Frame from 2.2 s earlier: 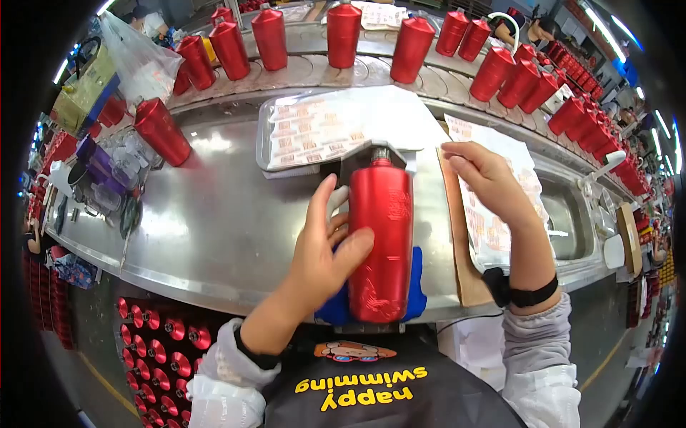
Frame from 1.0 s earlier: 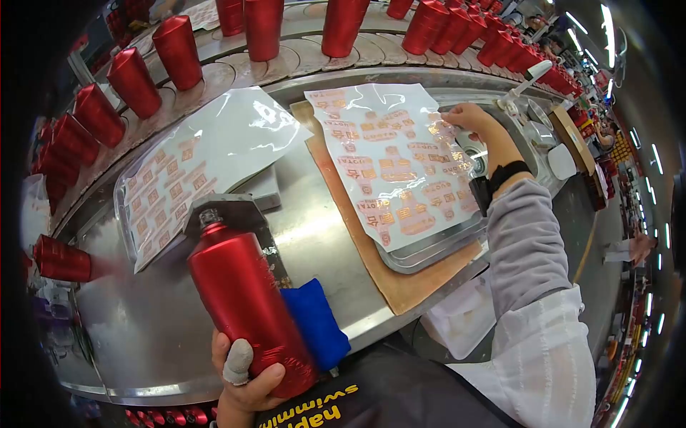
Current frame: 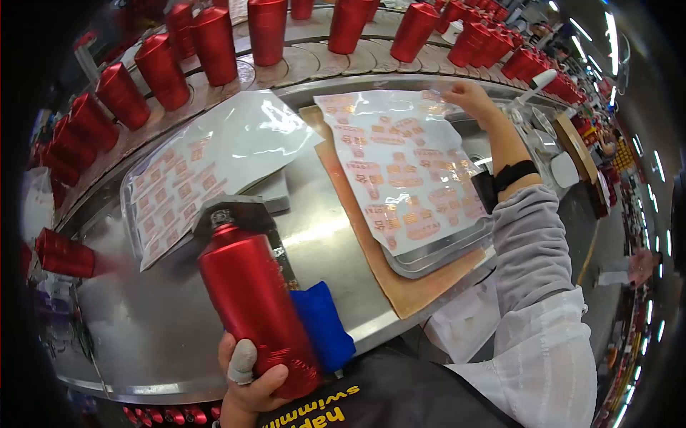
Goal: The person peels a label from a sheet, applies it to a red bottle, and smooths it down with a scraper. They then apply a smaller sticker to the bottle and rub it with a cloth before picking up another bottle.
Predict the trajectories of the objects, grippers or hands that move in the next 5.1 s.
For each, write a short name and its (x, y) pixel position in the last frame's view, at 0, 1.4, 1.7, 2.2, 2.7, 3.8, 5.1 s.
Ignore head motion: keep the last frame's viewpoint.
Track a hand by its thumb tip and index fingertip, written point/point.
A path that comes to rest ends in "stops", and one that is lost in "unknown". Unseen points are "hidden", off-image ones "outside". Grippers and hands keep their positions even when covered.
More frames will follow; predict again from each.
red bottle: (257, 308) (266, 324) (288, 349) (276, 347) (271, 374) (271, 341) (259, 324)
large gold-lettered label: hidden (426, 173) (406, 265) (343, 301) (310, 342) (301, 354) (244, 304)
left hand: (303, 382)/(289, 372) (314, 381)/(234, 324) (323, 390)/(246, 364) (316, 391)/(240, 364) (307, 409)/(242, 356) (252, 344)/(213, 281) (217, 309)/(201, 251)
right hand: (441, 95)/(447, 100) (435, 207)/(440, 199) (423, 260)/(439, 252) (367, 300)/(381, 291) (338, 342)/(348, 333) (320, 357)/(327, 343) (244, 284)/(252, 274)

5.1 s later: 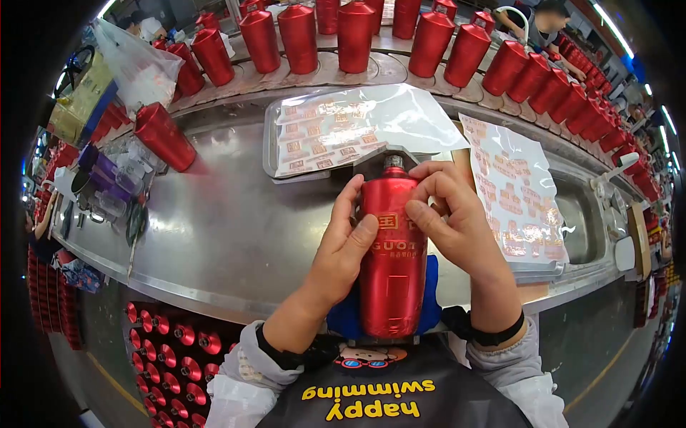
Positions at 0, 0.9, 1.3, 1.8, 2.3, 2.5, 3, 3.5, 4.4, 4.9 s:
left hand: (376, 219)/(360, 179) (375, 210)/(362, 176) (380, 206)/(366, 177) (390, 232)/(357, 178) (390, 237)/(354, 178) (376, 227)/(355, 179) (389, 181)/(381, 170) (394, 186)/(383, 167) (366, 214)/(354, 178) (368, 205)/(362, 173)
right hand: (410, 208)/(417, 204) (408, 240)/(424, 184) (416, 239)/(429, 186) (414, 239)/(426, 188) (411, 239)/(422, 187) (413, 240)/(423, 186) (411, 242)/(422, 189) (413, 243)/(423, 189) (413, 234)/(420, 187) (420, 219)/(418, 186)

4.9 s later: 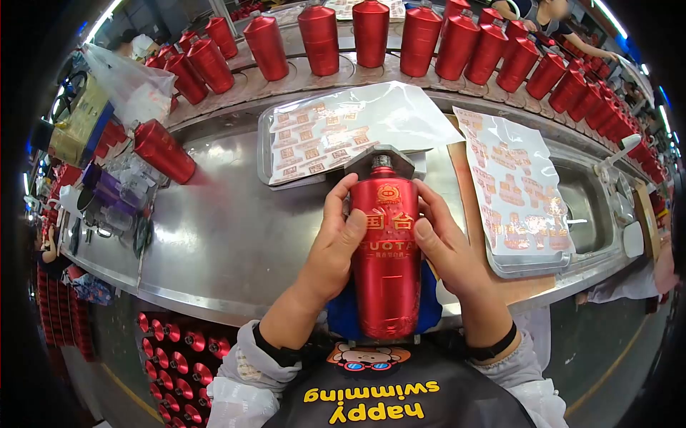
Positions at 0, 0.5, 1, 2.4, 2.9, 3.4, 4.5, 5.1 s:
left hand: (361, 212)/(357, 178) (360, 206)/(358, 176) (357, 206)/(357, 177) (390, 191)/(373, 170) (377, 178)/(375, 170) (360, 207)/(361, 175) (378, 211)/(364, 175) (376, 212)/(364, 177)
right hand: (416, 223)/(415, 186) (404, 212)/(408, 183) (400, 209)/(405, 186) (412, 232)/(416, 189) (416, 232)/(417, 189) (399, 221)/(415, 180) (404, 213)/(412, 182) (420, 236)/(416, 189)

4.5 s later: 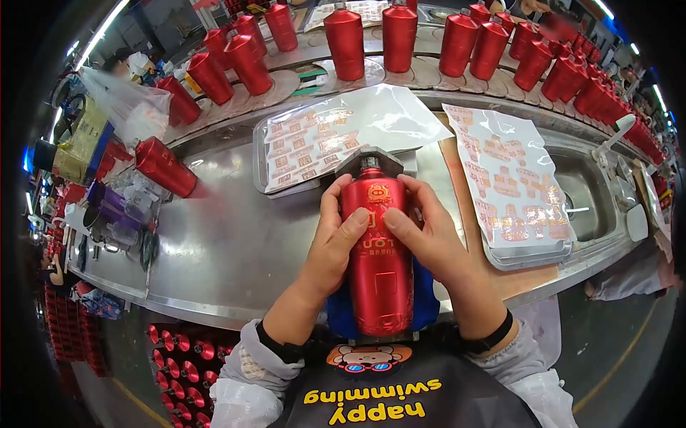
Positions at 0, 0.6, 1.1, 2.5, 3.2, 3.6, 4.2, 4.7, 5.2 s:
red bottle: (378, 251) (378, 253) (379, 253) (384, 251) (383, 252) (384, 252) (386, 255) (395, 262) (422, 282)
large gold-lettered label: (378, 220) (379, 220) (379, 221) (384, 223) (383, 224) (384, 224) (389, 224) (385, 226) (424, 245)
orange scraper card: hidden hidden hidden hidden hidden hidden hidden (408, 233) (444, 263)
left hand: (363, 210)/(351, 177) (360, 211)/(351, 180) (373, 204)/(360, 176) (387, 181)/(377, 174) (382, 178)/(375, 175) (388, 184)/(376, 174) (392, 215)/(394, 188) (366, 258)/(345, 196) (427, 340)/(410, 267)
right hand: (389, 210)/(398, 181) (405, 232)/(403, 187) (394, 245)/(407, 188) unknown

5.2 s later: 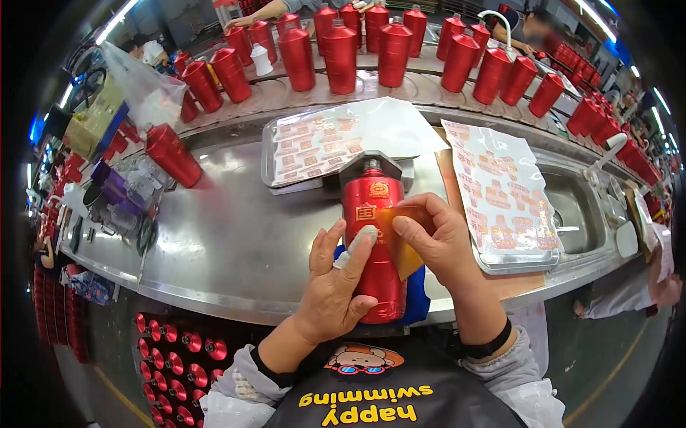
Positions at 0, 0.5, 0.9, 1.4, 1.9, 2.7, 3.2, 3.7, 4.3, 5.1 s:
red bottle: (375, 246) (371, 243) (369, 241) (358, 236) (350, 231) (347, 231) (342, 228) (335, 228) (326, 227) (319, 215)
large gold-lettered label: (377, 214) (376, 214) (378, 215) (361, 206) (353, 203) (351, 205) (343, 199) (338, 198) (332, 204) (323, 200)
orange scraper card: (401, 240) (407, 239) (412, 240) (383, 188) (396, 224) (345, 143) (373, 227) (374, 235) (377, 229) hidden
left hand: (379, 300)/(366, 234) (365, 253)/(376, 204) (373, 238)/(387, 198) (346, 256)/(348, 207) (343, 275)/(358, 236) (314, 197)/(303, 166) (330, 259)/(321, 203) (335, 282)/(352, 240) (328, 233)/(347, 200) (293, 270)/(315, 242)
right hand: (403, 217)/(404, 204) (406, 221)/(405, 212) (414, 223)/(416, 212) (380, 201)/(384, 191) (395, 205)/(398, 201) (350, 159)/(351, 153) (378, 208)/(377, 208) (378, 214)/(375, 213) (386, 212)/(386, 208) (335, 114)/(333, 114)

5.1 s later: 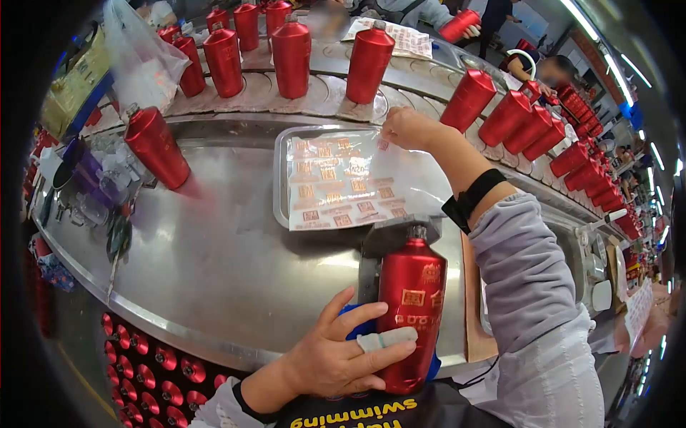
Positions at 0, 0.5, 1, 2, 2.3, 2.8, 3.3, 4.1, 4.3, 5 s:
red bottle: (411, 312) (416, 318) (437, 349) (451, 351) (425, 329) (436, 330) (431, 330) (436, 341) (434, 336) (434, 335)
large gold-lettered label: (422, 299) (428, 301) (448, 321) (464, 325) (434, 297) (443, 303) (438, 301) (450, 308) (447, 304) (446, 303)
small square sticker: (383, 142) (387, 136) (447, 280) (458, 359) (462, 371) (496, 322) (516, 286) (445, 371) (442, 362) (441, 359)
left hand: (390, 386)/(406, 346) (381, 372)/(395, 326) (424, 341)/(421, 292) (447, 366)/(452, 351) (398, 341)/(395, 307) (422, 354)/(402, 301) (417, 353)/(397, 300) (420, 361)/(404, 311) (435, 367)/(403, 310) (437, 370)/(403, 310)
right hand: (393, 143)/(388, 141) (392, 132)/(391, 127) (464, 287)/(474, 271) (466, 359)/(476, 355) (476, 360)/(484, 353) (515, 257)/(516, 253) (518, 283)/(524, 279) (456, 368)/(464, 366) (450, 357)/(459, 353) (449, 357)/(458, 352)

